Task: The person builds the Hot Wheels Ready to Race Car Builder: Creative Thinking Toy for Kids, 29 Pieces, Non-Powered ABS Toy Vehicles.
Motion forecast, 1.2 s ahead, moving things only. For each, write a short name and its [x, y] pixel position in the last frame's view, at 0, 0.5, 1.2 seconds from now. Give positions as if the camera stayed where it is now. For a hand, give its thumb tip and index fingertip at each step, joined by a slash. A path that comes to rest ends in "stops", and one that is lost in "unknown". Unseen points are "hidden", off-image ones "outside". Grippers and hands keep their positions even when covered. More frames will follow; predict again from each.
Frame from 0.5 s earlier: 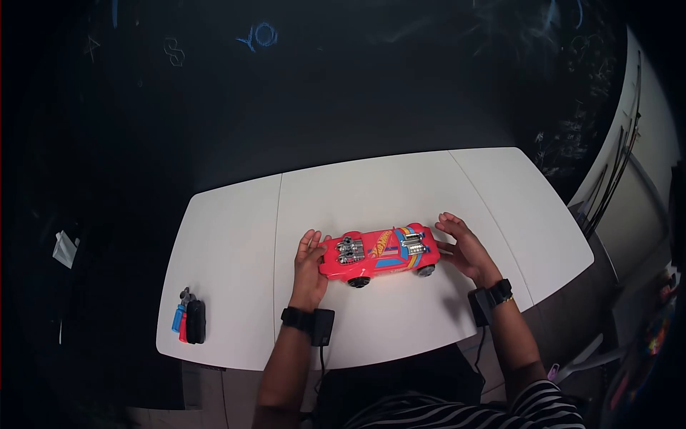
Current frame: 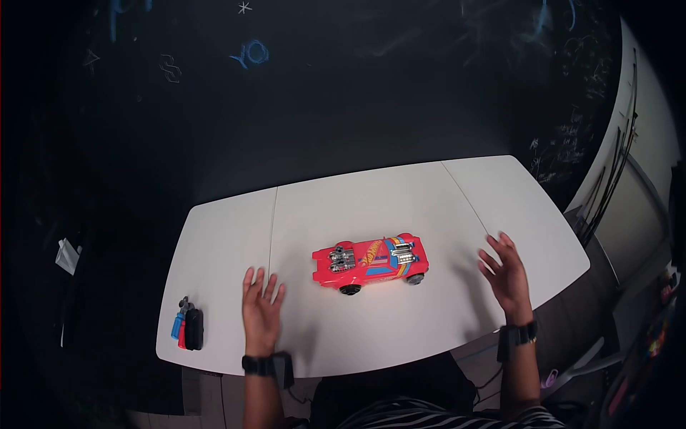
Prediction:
left hand: [259, 280]/[252, 266] [232, 338]/[229, 326] [228, 344]/[225, 334]
right hand: [501, 243]/[498, 233] [521, 284]/[519, 285] [486, 286]/[490, 288]

